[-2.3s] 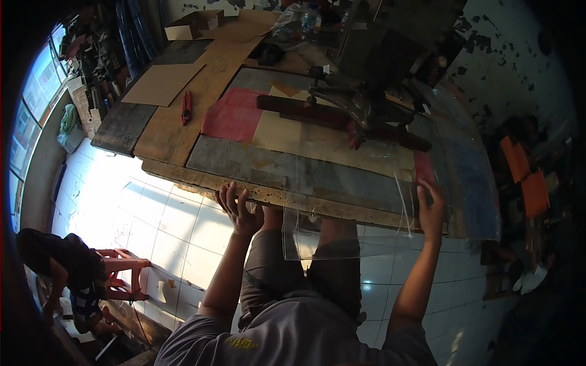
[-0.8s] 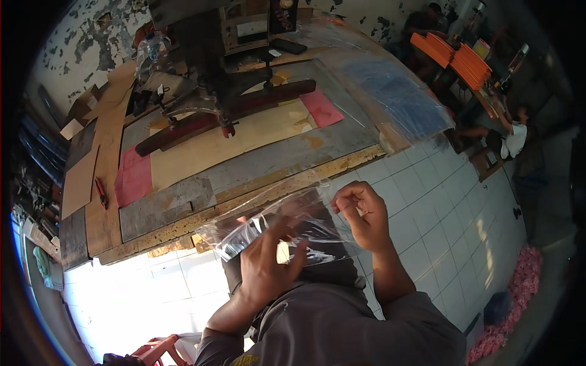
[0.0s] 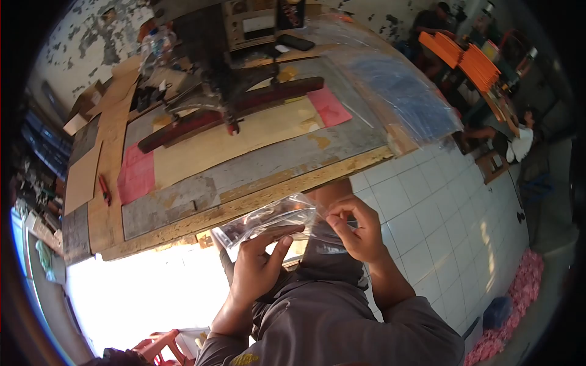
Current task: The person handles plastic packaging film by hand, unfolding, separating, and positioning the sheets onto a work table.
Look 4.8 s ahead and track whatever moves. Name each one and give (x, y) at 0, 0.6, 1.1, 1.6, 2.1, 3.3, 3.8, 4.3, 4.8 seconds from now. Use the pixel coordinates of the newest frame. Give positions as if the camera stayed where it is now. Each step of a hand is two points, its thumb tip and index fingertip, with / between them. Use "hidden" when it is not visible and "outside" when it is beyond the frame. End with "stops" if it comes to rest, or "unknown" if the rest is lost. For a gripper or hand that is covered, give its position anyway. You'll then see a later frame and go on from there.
clear plastic packaging bag: (286, 227) (254, 232) (260, 230) (253, 233) (259, 236) (268, 249) (273, 214) (272, 207) (260, 218)
left hand: (289, 239)/(292, 231) (292, 256)/(291, 242) (289, 249)/(289, 235) (277, 244)/(277, 238) (277, 239)/(272, 231) (276, 216)/(265, 199) (212, 185)/(196, 159) (212, 193)/(195, 169) (213, 186)/(218, 188)
right hand: (330, 219)/(331, 214) (314, 213)/(313, 205) (316, 208)/(314, 202) (316, 213)/(300, 202) (319, 214)/(306, 206) (299, 197)/(298, 188) (329, 132)/(325, 131) (333, 132)/(329, 132) (315, 167)/(314, 132)

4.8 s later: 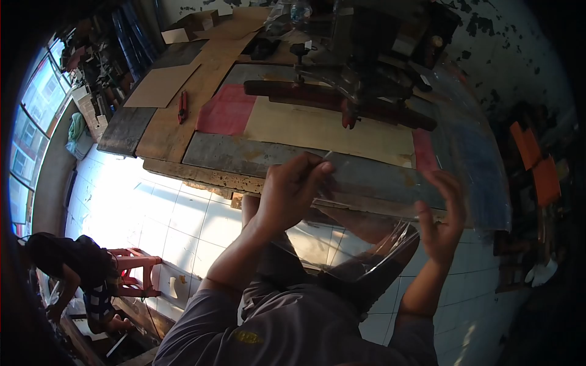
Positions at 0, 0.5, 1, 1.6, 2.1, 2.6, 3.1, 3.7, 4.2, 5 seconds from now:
clear plastic packaging bag: (353, 218) (352, 235) (350, 240) (355, 240) (355, 243) stops
left hand: (328, 167)/(327, 171) (348, 193)/(352, 180) (351, 194)/(352, 198) (354, 209)/(353, 177) (350, 212)/(352, 188) (344, 209)/(345, 194) (347, 208)/(347, 194) (355, 203)/(349, 193) stops
right hand: (418, 200)/(433, 173) (382, 203)/(387, 184) (377, 203)/(384, 192) (392, 197)/(396, 191) (400, 196)/(406, 189) (399, 198)/(403, 190) (399, 199)/(401, 190) (390, 202)/(392, 194) stops

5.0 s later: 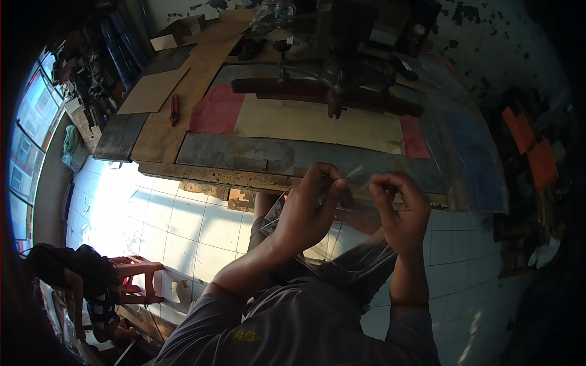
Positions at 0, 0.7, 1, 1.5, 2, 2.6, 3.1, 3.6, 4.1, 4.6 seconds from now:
clear plastic packaging bag: (341, 229) (339, 229) (338, 229) (332, 220) (328, 211) (326, 210) (327, 208) (328, 206) (333, 205) (338, 217)
left hand: (343, 183)/(335, 179) (349, 183)/(351, 180) (347, 182)/(348, 182) (308, 146)/(313, 148) (262, 128)/(273, 130) (251, 132)/(261, 132) (250, 133)/(260, 134) (253, 134)/(262, 134) (270, 136)/(278, 137) (284, 153)/(287, 156)
right hand: (374, 186)/(376, 179) (370, 187)/(373, 182) (368, 187)/(371, 179) (384, 190)/(382, 185) (403, 181)/(403, 176) (399, 184)/(403, 172) (405, 173)/(405, 171) (412, 166)/(407, 165) (412, 168)/(405, 167) (414, 174)/(408, 174)

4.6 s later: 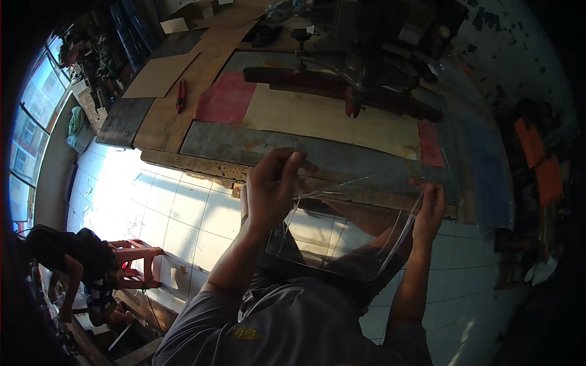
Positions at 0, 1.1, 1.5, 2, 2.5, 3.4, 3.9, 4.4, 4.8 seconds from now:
clear plastic packaging bag: (348, 224) (342, 211) (340, 211) (341, 213) (347, 215) stops
left hand: (297, 154)/(299, 157) (283, 166)/(283, 163) (284, 169)/(281, 165) (287, 170)/(283, 165) (288, 173)/(286, 167) (295, 166)/(292, 163) (290, 170)/(289, 165) stops
right hand: (430, 185)/(423, 183) (414, 200)/(412, 195) (414, 201)/(406, 195) (415, 202)/(413, 197) (430, 210)/(428, 201) (423, 205)/(421, 198) stops

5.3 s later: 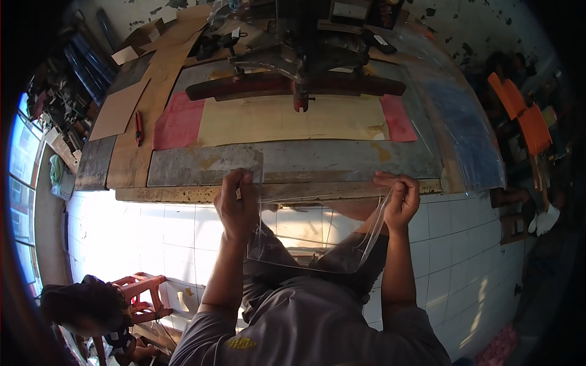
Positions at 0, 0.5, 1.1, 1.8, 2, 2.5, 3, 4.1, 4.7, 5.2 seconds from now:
clear plastic packaging bag: (316, 220) (323, 224) (321, 224) (317, 224) (319, 222) (320, 206) (311, 175) (308, 158) (307, 152) (308, 149)
left hand: (246, 176)/(245, 173) (240, 165)/(239, 163) (249, 163)/(253, 165) (238, 161)/(241, 162) (237, 162)/(241, 161) (244, 141)/(243, 143) (245, 121)/(245, 120) (246, 117)/(248, 110) (242, 116)/(246, 112) (241, 114)/(246, 115)
right hand: (397, 184)/(395, 180) (416, 174)/(409, 174) (403, 164)/(394, 170) (404, 159)/(398, 160) (402, 160)/(396, 159) (380, 133)/(379, 134) (358, 114)/(362, 115) (362, 112)/(359, 106) (368, 109)/(363, 106) (375, 111)/(368, 109)

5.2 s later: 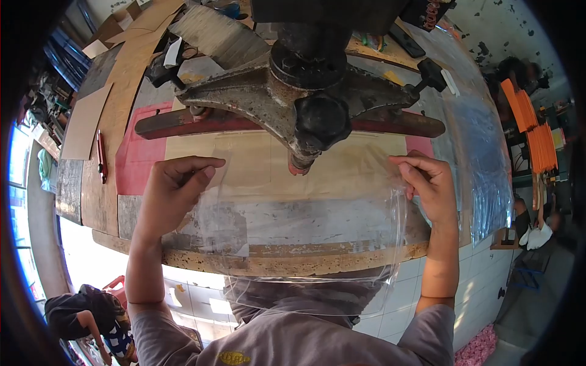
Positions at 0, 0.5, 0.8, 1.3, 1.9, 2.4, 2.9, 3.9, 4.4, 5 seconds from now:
clear plastic packaging bag: (307, 229) (305, 228) (307, 226) (306, 225) (298, 222) stops
left hand: (211, 169)/(220, 163) (217, 169)/(224, 156) (218, 168)/(225, 156) (216, 169)/(221, 153) (214, 168)/(219, 150) (215, 170)/(218, 151) (215, 170)/(219, 150) (216, 173)/(219, 155) stops
right hand: (402, 167)/(393, 160) (384, 163)/(379, 148) (387, 159)/(380, 144) (385, 155)/(379, 143) (382, 156)/(378, 143) (383, 156)/(377, 144) stops

